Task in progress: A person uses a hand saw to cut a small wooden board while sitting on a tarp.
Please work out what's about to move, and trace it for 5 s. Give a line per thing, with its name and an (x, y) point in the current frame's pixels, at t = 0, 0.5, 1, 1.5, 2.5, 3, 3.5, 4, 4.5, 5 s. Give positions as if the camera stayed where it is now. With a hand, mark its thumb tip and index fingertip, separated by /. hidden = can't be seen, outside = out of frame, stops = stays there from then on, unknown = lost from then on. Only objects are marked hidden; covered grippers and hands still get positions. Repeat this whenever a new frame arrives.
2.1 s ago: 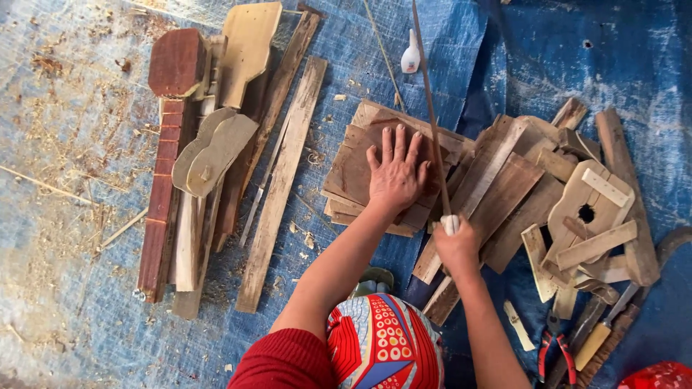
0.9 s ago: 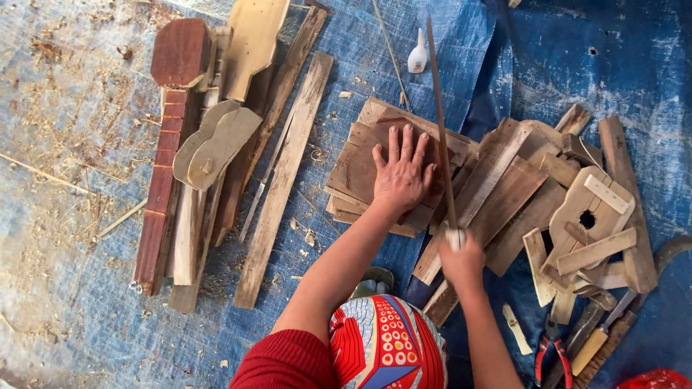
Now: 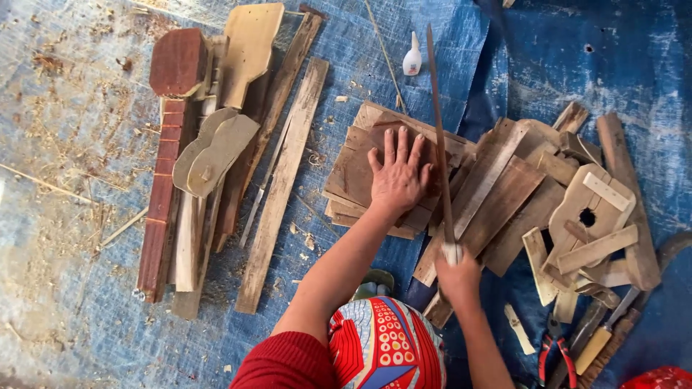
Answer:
hand saw: (441, 157) (436, 134) (448, 206) (447, 213) (438, 134) (447, 201) (446, 218) (440, 170) (435, 133) (437, 159)
right hand: (436, 256)/(455, 247) (435, 229)/(448, 222) (443, 301)/(457, 287) (440, 308)/(451, 299) (435, 224)/(455, 217) (446, 300)/(459, 285) (445, 320)/(456, 305) (437, 263)/(457, 253) (434, 228)/(450, 218) (440, 256)/(446, 251)

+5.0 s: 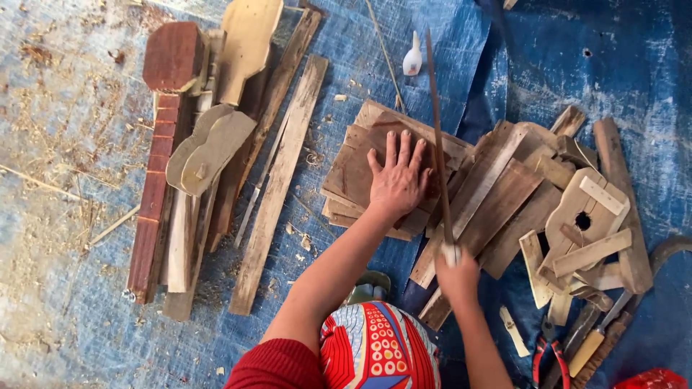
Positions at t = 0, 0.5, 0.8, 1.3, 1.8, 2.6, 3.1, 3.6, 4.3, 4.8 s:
hand saw: (440, 160) (455, 249) (501, 242) (497, 244) (481, 248) (476, 249) (466, 246) (470, 246) (487, 230) (484, 161)
dark brown board with marked corners: (385, 165) (387, 165) (397, 166) (397, 166) (397, 166) (397, 169) (400, 169) (412, 170) (399, 164) (392, 170)
left hand: (427, 171)/(418, 141) (427, 169)/(419, 141) (342, 192)/(341, 180) (360, 211)/(357, 210) (391, 220)/(384, 223) (369, 195)/(339, 169) (362, 195)/(340, 177) (378, 194)/(365, 180) (371, 118)/(361, 109) (348, 159)/(347, 164)
right hand: (442, 258)/(448, 253) (452, 351)/(464, 341) (475, 353)/(484, 348) (473, 342)/(481, 348) (463, 343)/(472, 345) (457, 346)/(464, 348) (450, 348)/(457, 347) (449, 348)/(455, 351) (464, 342)/(472, 340) (435, 229)/(452, 224)

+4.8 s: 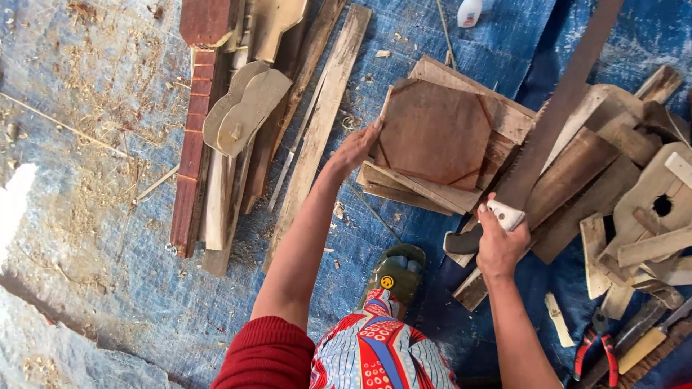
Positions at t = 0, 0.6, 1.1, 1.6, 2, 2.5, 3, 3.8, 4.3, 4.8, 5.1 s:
hand saw: (549, 124) (534, 127) (554, 114) (583, 120) (481, 112) (446, 124) (452, 122) (445, 125) (434, 122) (435, 112) (432, 111)
dark brown board with marked corners: (434, 133) (429, 144) (446, 141) stops
bunch of long wooden planks: (557, 162) (557, 162) (557, 162) (557, 162) (557, 162) (548, 182) (608, 173) outside stops
dark wood scrap with rounded end: hidden hidden hidden hidden hidden hidden hidden hidden (549, 215) outside outside
brown rectangular wood scrap: hidden hidden hidden hidden hidden hidden (542, 127) (542, 127) (542, 127) (542, 127) (537, 114)
left hand: (385, 120)/(384, 126) (366, 128)/(365, 131) (392, 126)/(378, 122) (365, 121)/(354, 117) (503, 253)/(484, 204) (466, 242)/(463, 213) (469, 243)/(469, 222) (467, 243)/(466, 228) (466, 238)/(463, 225) (453, 241)/(450, 210) (450, 242)/(448, 211)
right hand: (479, 202)/(500, 197) (476, 204)/(492, 205) (494, 188)/(507, 191) (517, 199)/(527, 198) (456, 232)/(474, 208) (490, 213)/(541, 208) (538, 222)/(602, 193) (531, 170)/(508, 176) (510, 211)/(534, 206) (532, 175)/(535, 179) (509, 159)/(512, 157)

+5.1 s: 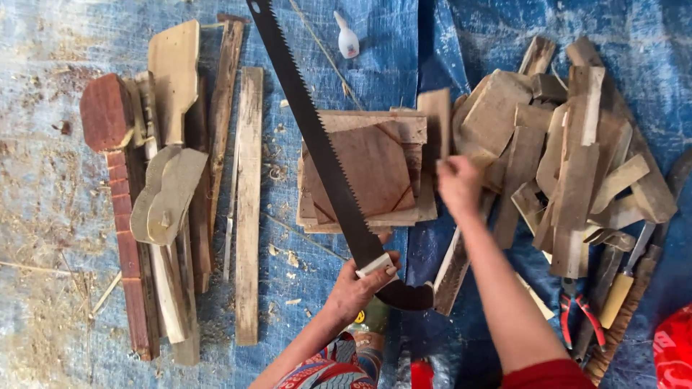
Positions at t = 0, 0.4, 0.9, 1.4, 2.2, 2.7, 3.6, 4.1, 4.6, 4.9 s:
hand saw: (327, 162) (330, 166) (325, 169) (324, 171) (353, 167) (519, 140) (561, 127) stops
dark brown board with marked corners: (360, 171) (360, 171) (360, 171) (360, 171) (360, 171) (360, 171) (354, 172) (381, 175) (395, 172) (396, 174)
stack of pale wooden boards: (364, 172) (364, 172) (364, 172) (364, 172) (364, 172) (364, 172) (361, 169) (385, 167) (405, 165) (410, 166)
brown rectangular wood scrap: (435, 128) (614, 157) (646, 169) stops
pale square wood scrap: hidden hidden (476, 187) (548, 181) stops
left hand: (392, 272)/(389, 238) (407, 265)/(406, 249) (391, 273)/(388, 239) (388, 268)/(385, 238) (421, 272)/(419, 258) (375, 212)/(358, 180) (327, 168)/(307, 168) (353, 178)/(345, 172) (370, 174)/(343, 160) (367, 179)/(346, 161)
right hand: (439, 165)/(443, 162) (454, 208)/(460, 192) (478, 209)/(487, 199) (430, 123)/(435, 102) (488, 244)/(489, 219) (511, 245)/(536, 227) (402, 157)/(415, 156) (421, 157)/(441, 156) (497, 155)/(480, 175) (466, 167)/(462, 178)

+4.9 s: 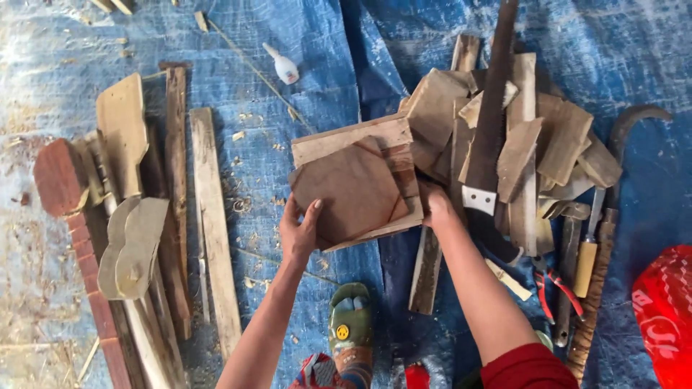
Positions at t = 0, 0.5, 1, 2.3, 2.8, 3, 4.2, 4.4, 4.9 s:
hand saw: (490, 124) (487, 120) (515, 129) (423, 186) (433, 169) (425, 169) (419, 182) (423, 183) (397, 146)
dark brown board with marked corners: (348, 191) (346, 192) (346, 192) (344, 180) (344, 181) (343, 166) (331, 167) (323, 162) (322, 161)
left hand: (321, 202)/(299, 188) (301, 211)/(278, 200) (257, 243)/(244, 209) (369, 173)/(345, 145) (315, 189)/(280, 187) (310, 176)/(287, 168) (363, 168)/(342, 148) (364, 161)/(331, 134) (362, 158)/(333, 131)
right hand: (412, 172)/(413, 182) (457, 214)/(483, 197) (497, 213)/(521, 201) (452, 284)/(469, 266) (457, 271)/(467, 258) (456, 274)/(469, 257) (452, 275)/(465, 259) (455, 274)/(468, 257) (431, 241)/(449, 231)

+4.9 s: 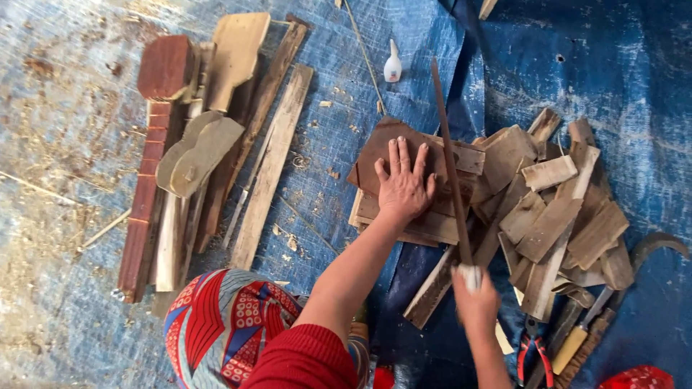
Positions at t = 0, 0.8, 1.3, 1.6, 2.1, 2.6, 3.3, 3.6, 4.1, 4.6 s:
hand saw: (454, 184) (461, 236) (458, 229) (452, 169) (455, 222) (460, 188) (465, 151) (459, 142) (477, 155) (466, 205)
dark brown board with marked corners: (396, 164) (398, 164) (400, 163) (403, 169) (401, 170) (401, 172) (405, 173) (401, 172) (417, 177) (411, 168)
stack of pale wooden boards: (414, 191) (414, 191) (414, 191) (414, 191) (414, 191) (414, 191) (424, 190) (418, 189) (432, 194) (427, 190)
left hand: (432, 177)/(419, 144) (434, 178)/(423, 144) (433, 176)/(424, 144) (436, 184)/(428, 150) (437, 183)/(428, 151) (428, 183)/(416, 147) (373, 189)/(371, 186) (394, 200)/(374, 187) (392, 203)/(372, 195) (444, 179)/(432, 150)
right hand: (454, 274)/(470, 273) (458, 324)/(477, 316) (457, 322)/(474, 312) (453, 248)/(466, 240) (452, 305)/(470, 295) (453, 264)/(467, 267) (452, 224)/(467, 221) (452, 221)/(466, 219) (459, 231)/(477, 231) (456, 294)/(470, 285)

